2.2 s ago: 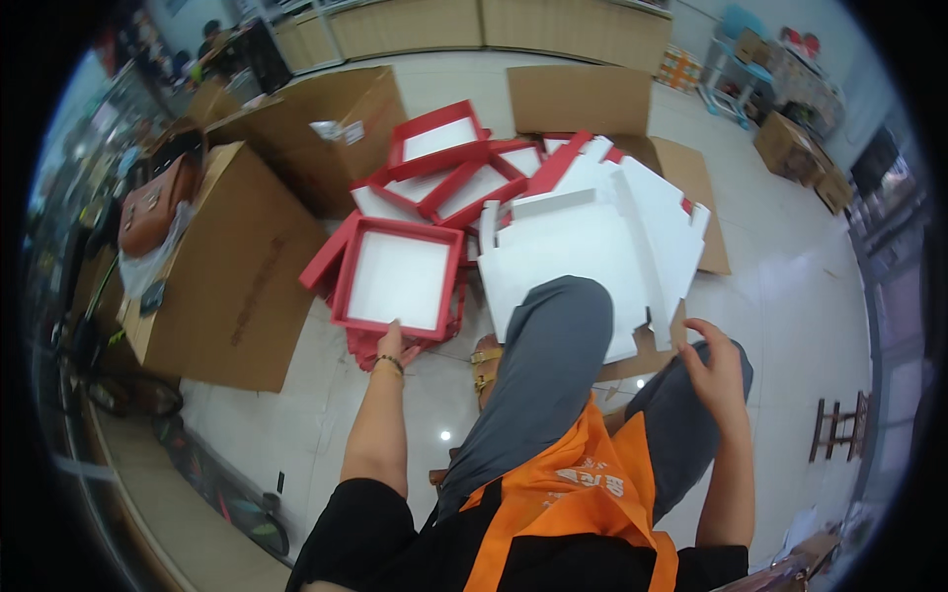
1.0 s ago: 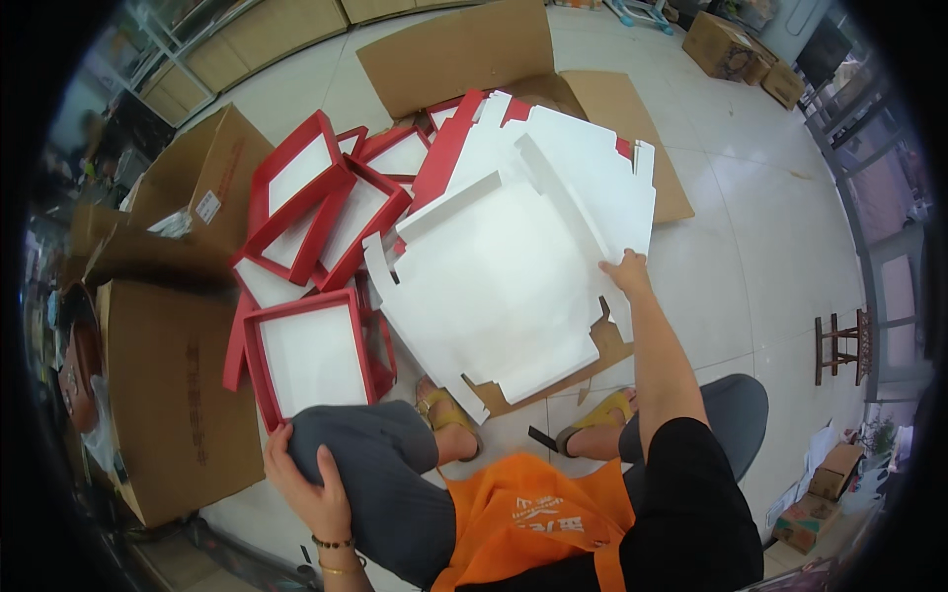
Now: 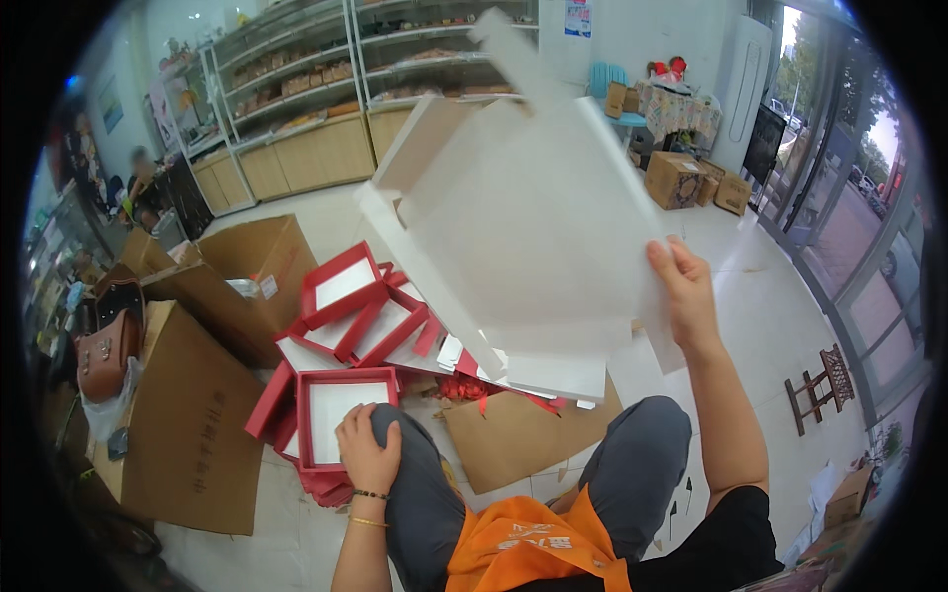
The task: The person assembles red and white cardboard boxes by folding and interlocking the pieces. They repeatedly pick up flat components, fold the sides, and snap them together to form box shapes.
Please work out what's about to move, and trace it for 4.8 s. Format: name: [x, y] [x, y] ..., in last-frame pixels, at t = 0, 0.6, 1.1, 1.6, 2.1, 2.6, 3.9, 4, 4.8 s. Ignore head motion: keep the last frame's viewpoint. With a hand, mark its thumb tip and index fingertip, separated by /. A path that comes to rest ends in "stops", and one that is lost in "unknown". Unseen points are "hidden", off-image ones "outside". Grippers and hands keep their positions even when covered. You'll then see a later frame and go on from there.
red and white cardboard box blank: [518, 229] [526, 413] [550, 398] [538, 285] [509, 279] [535, 271] [542, 318] [546, 321] [556, 319]
left hand: [392, 426]/[371, 406] [386, 401]/[381, 364] [460, 404]/[442, 378] [436, 334]/[421, 315] [403, 340]/[402, 281] [413, 270]/[346, 148] [355, 341]/[328, 293] [379, 354]/[342, 307] [347, 481]/[319, 394]
right hand: [649, 246]/[640, 255] [691, 393]/[676, 390] [707, 383]/[657, 378] [708, 332]/[698, 290] [652, 241]/[659, 195] [728, 217]/[709, 182] [718, 319]/[712, 276] [702, 337]/[695, 296] [757, 315]/[719, 281]

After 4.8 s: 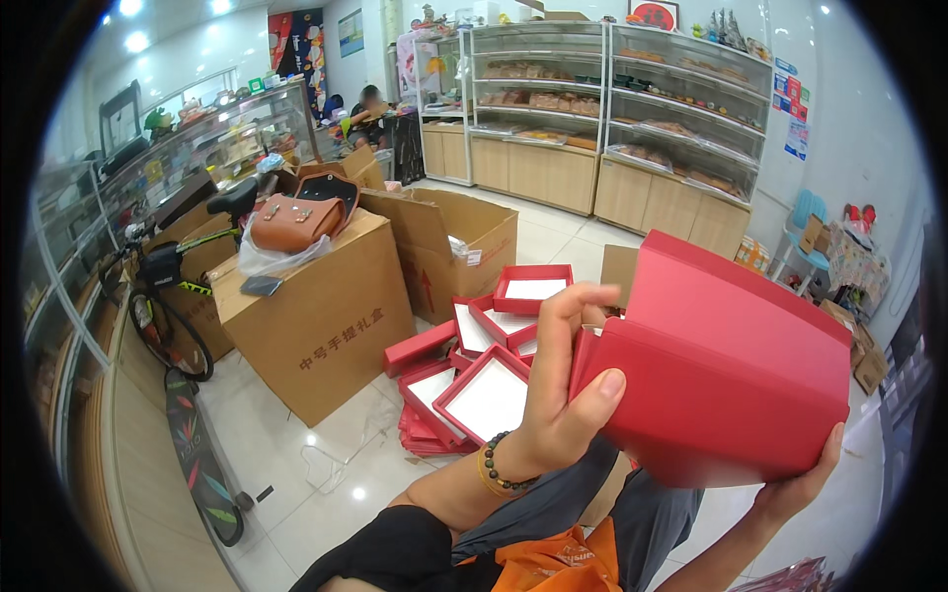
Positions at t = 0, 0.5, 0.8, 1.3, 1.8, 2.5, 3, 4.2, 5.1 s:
red and white cardboard box blank: [718, 377] [678, 435] [644, 448] [629, 465] [639, 459] [619, 487] [615, 483] stops
left hand: [618, 368]/[621, 316] [599, 439]/[619, 419] [538, 503]/[580, 484] [502, 540]/[551, 548] [525, 545]/[543, 554] [564, 547]/[564, 541] [569, 541]/[571, 535] [544, 530]/[567, 532] [510, 529]/[536, 524]
right hand: [841, 434]/[827, 402] [749, 487]/[750, 463] [644, 571]/[641, 554] outside/[607, 587] [609, 590]/[596, 580] [621, 556]/[620, 551] [601, 557]/[596, 548] [624, 584]/[613, 577] [636, 591]/[640, 568]

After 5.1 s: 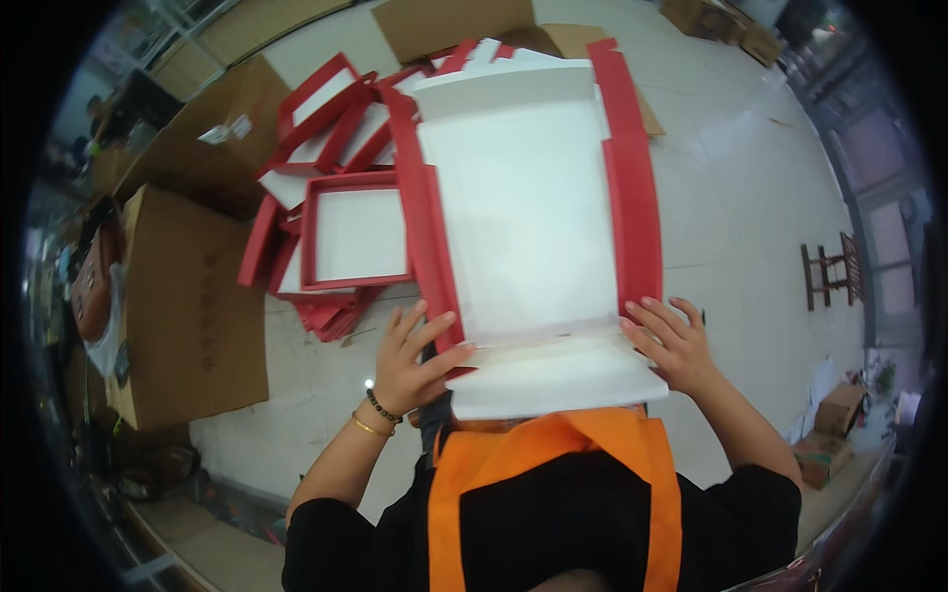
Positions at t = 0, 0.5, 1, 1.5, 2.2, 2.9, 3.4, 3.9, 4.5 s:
red and white cardboard box blank: [526, 229] [530, 200] [527, 195] [547, 184] [597, 175] [585, 244] [572, 258] [471, 96] [545, 202]
left hand: [456, 365]/[472, 346] [453, 319]/[442, 344] [441, 306]/[407, 255] [458, 271]/[430, 242] [457, 175]/[427, 148] [466, 168]/[438, 147] [484, 157]/[440, 112] [252, 72]/[249, 62] [424, 29]/[409, 20]
right hand: [639, 348]/[625, 324] [622, 316]/[641, 274] [599, 315]/[610, 293] [527, 339]/[524, 308] [514, 284]/[485, 243] [493, 121]/[494, 115] [487, 112]/[477, 86] unknown

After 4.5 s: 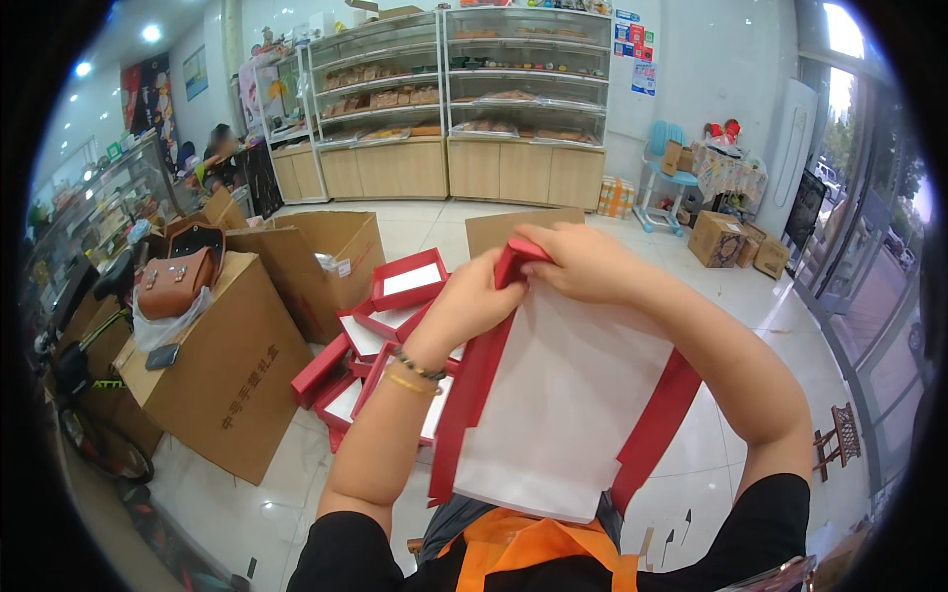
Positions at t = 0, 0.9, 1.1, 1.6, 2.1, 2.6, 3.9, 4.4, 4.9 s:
red and white cardboard box blank: [563, 388] [562, 404] [563, 401] [566, 404] [572, 395] [526, 353] [580, 340] [581, 384] [570, 396]
left hand: [524, 283]/[516, 272] [522, 339]/[501, 303] [526, 305]/[512, 261] [524, 297]/[517, 261] [523, 356]/[514, 348] [446, 291]/[457, 302] [461, 286]/[466, 285] [489, 300]/[511, 291] [475, 350]/[506, 347]
right hand: [533, 273]/[524, 241] [547, 296]/[552, 280] [540, 294]/[542, 281] [540, 291]/[544, 274] [558, 287]/[549, 274] [669, 315]/[644, 277] [705, 291]/[685, 288] [689, 317]/[676, 301] [702, 344]/[661, 328]

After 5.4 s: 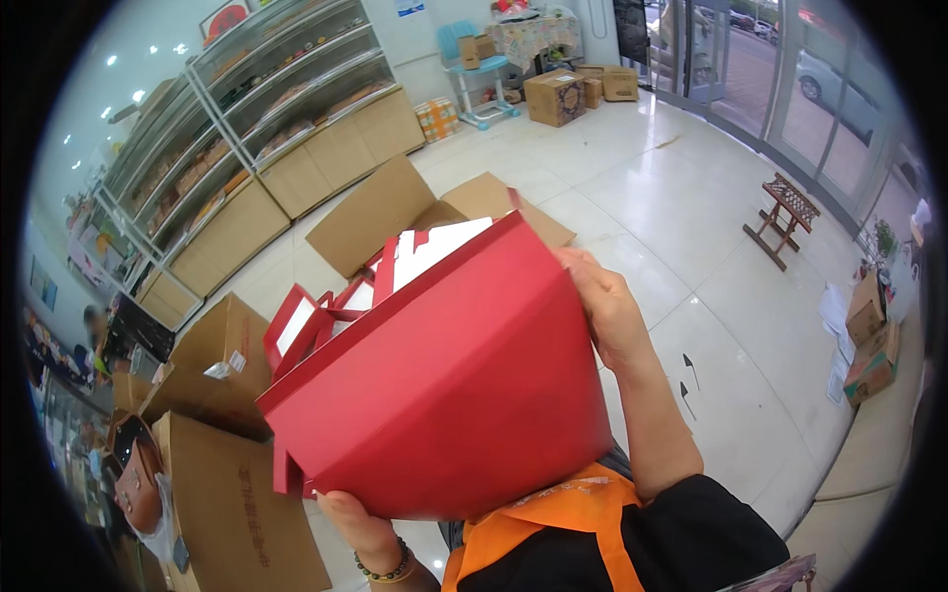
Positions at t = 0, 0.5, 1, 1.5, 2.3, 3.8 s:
red and white cardboard box blank: [452, 385] [454, 390] [445, 371] [464, 405] [466, 395] [469, 393]
left hand: [329, 501]/[328, 447] [315, 476]/[334, 440] [307, 440]/[329, 408] [327, 494]/[338, 447] [436, 513]/[471, 499] [480, 467]/[484, 461]
right hand: [573, 255]/[534, 256] [577, 287]/[568, 316] [571, 279]/[547, 288] [616, 368]/[583, 372] [594, 470]/[563, 461] [541, 438]/[523, 440]

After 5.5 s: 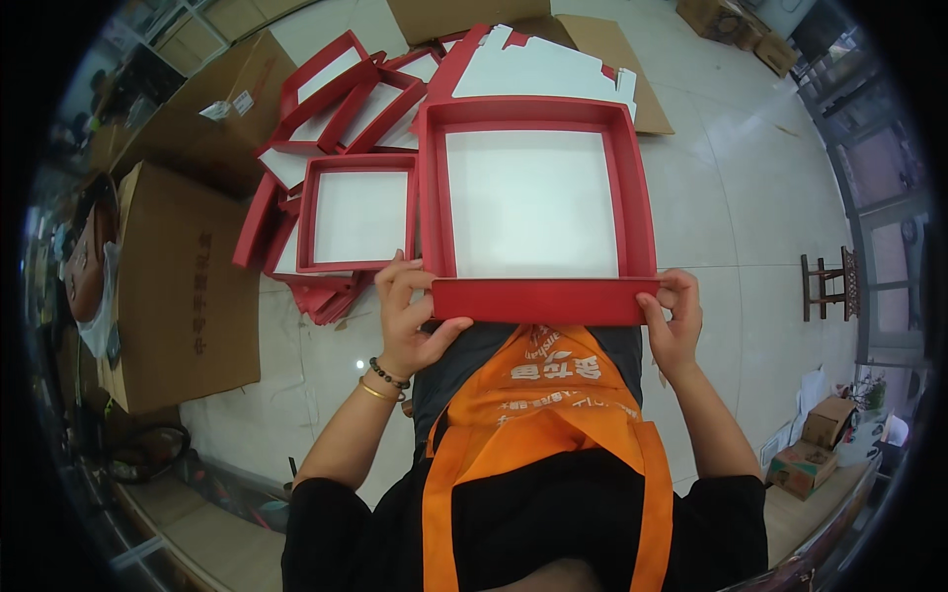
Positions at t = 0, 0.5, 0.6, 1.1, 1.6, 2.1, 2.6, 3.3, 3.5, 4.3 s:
red and white cardboard box blank: [533, 207] [525, 188] [526, 188] [515, 188] [499, 154] [572, 199] [567, 263] [575, 258] [578, 251] [569, 220]
left hand: [460, 315]/[451, 309] [446, 273]/[437, 283] [442, 269]/[430, 271] [435, 245]/[414, 234] [405, 177]/[391, 174] [478, 163]/[464, 153] [500, 173]/[449, 139] [499, 151]/[464, 137] [501, 147]/[464, 122] [475, 88]/[458, 46]
right hand: [632, 299]/[649, 274] [607, 277]/[624, 255] [592, 296]/[608, 263] [551, 323]/[553, 299] [512, 307]/[502, 272] [558, 194]/[541, 129] [540, 153]/[554, 137] [522, 127]/[522, 109] [529, 115]/[524, 95] [566, 109]/[561, 85]

